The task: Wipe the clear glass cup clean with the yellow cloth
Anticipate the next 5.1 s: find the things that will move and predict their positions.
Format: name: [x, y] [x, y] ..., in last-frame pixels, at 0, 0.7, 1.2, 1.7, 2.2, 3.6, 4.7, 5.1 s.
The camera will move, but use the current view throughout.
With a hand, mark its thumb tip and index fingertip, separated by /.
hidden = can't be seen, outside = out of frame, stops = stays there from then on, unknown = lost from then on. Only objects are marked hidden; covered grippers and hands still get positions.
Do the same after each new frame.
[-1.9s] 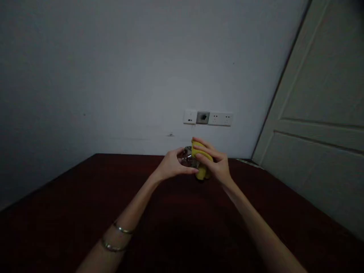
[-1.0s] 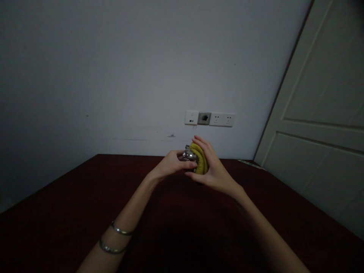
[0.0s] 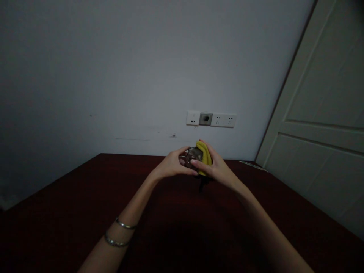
yellow cloth: [205, 156] [200, 163] [201, 162] [196, 158] [195, 159] [201, 164] [201, 168] [199, 163]
left hand: [197, 176]/[197, 150] [195, 173]/[193, 144] [193, 175]/[196, 146] [193, 174]/[193, 147] [194, 174]/[195, 149] [194, 174]/[193, 155] [195, 178]/[193, 156] [191, 171]/[192, 153]
right hand: [192, 160]/[197, 139] [200, 150]/[194, 144] [197, 154]/[192, 145] [192, 161]/[185, 152] [188, 163]/[184, 156] [200, 153]/[194, 147] [197, 153]/[191, 149] [193, 167]/[191, 144]

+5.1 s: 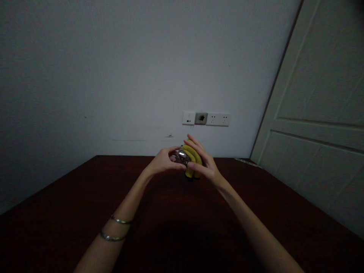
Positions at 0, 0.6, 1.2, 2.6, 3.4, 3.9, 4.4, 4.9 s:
clear glass cup: [180, 158] [179, 153] [181, 150] [187, 158] [187, 160] [185, 159] [186, 156] [184, 153]
yellow cloth: [193, 161] [188, 153] [193, 152] [201, 155] [199, 161] [197, 161] [199, 158] [195, 157]
left hand: [186, 169]/[187, 151] [187, 153]/[186, 153] [190, 151]/[186, 154] [197, 178]/[194, 146] [195, 179]/[191, 151] [195, 178]/[192, 150] [194, 173]/[191, 152] [195, 165]/[189, 151]
right hand: [188, 164]/[185, 142] [176, 166]/[182, 136] [181, 158]/[186, 133] [198, 145]/[189, 141] [195, 144]/[187, 143] [196, 145]/[189, 142] [197, 142]/[191, 137] [190, 152]/[186, 147]

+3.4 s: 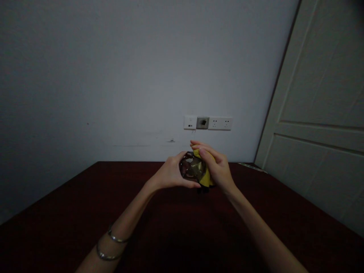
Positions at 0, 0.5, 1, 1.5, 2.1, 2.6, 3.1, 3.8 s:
clear glass cup: [192, 167] [190, 166] [190, 163] [188, 160] stops
yellow cloth: [204, 169] [203, 169] [203, 165] [200, 165] [201, 164] [197, 164] [199, 164] [200, 163]
left hand: [200, 188]/[195, 158] [200, 186]/[196, 156] [200, 181]/[195, 158] [200, 173]/[193, 158] [200, 177]/[192, 160] [197, 174]/[192, 160] [198, 168]/[195, 164] [198, 171]/[193, 162]
right hand: [199, 151]/[191, 150] [200, 152]/[193, 149] [202, 148]/[195, 143] [195, 159]/[191, 154] [195, 158]/[191, 153] [190, 162]/[185, 156] [194, 161]/[189, 156] [194, 159]/[188, 155]

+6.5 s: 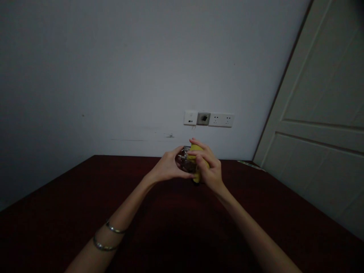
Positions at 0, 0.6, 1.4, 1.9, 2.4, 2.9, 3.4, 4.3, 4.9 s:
left hand: [194, 177]/[192, 151] [192, 176]/[193, 150] [197, 176]/[194, 151] [197, 171]/[191, 150] [197, 172]/[194, 153] [197, 172]/[194, 154] [198, 170]/[196, 154] stops
right hand: [196, 157]/[187, 154] [189, 159]/[183, 156] [197, 147]/[191, 145] [193, 151]/[187, 147] [198, 147]/[191, 143] [199, 147]/[193, 144] [198, 147]/[192, 144] [196, 152]/[188, 148] [197, 149]/[190, 145]

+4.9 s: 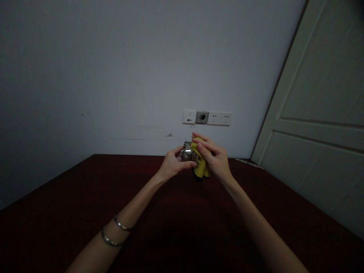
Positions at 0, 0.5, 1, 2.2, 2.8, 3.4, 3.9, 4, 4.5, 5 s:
yellow cloth: [201, 162] [200, 153] [204, 153] [199, 153] [200, 155] [204, 159] [203, 160] [202, 158] [201, 157] [196, 154]
left hand: [198, 165]/[194, 149] [196, 154]/[194, 156] [190, 176]/[194, 148] [196, 170]/[190, 142] [196, 172]/[189, 144] [198, 168]/[190, 145] [198, 166]/[194, 148] [197, 165]/[193, 148] [197, 167]/[193, 151] [193, 163]/[191, 152]
right hand: [198, 146]/[191, 142] [187, 168]/[191, 136] [191, 158]/[195, 134] [192, 151]/[185, 148] [195, 149]/[189, 145] [200, 143]/[195, 140] [201, 144]/[195, 141] [197, 149]/[191, 146] [194, 152]/[188, 149] [190, 159]/[182, 157]

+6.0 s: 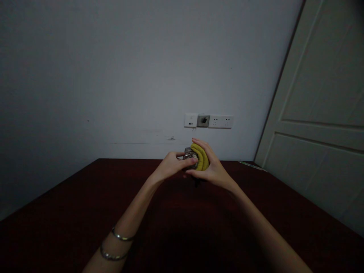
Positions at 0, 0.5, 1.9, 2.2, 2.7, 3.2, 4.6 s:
right hand: [188, 172]/[192, 141] [192, 164]/[195, 140] [203, 146]/[196, 144] [201, 148]/[195, 145] [195, 154]/[190, 152] [192, 160]/[186, 157] [197, 154]/[193, 142]

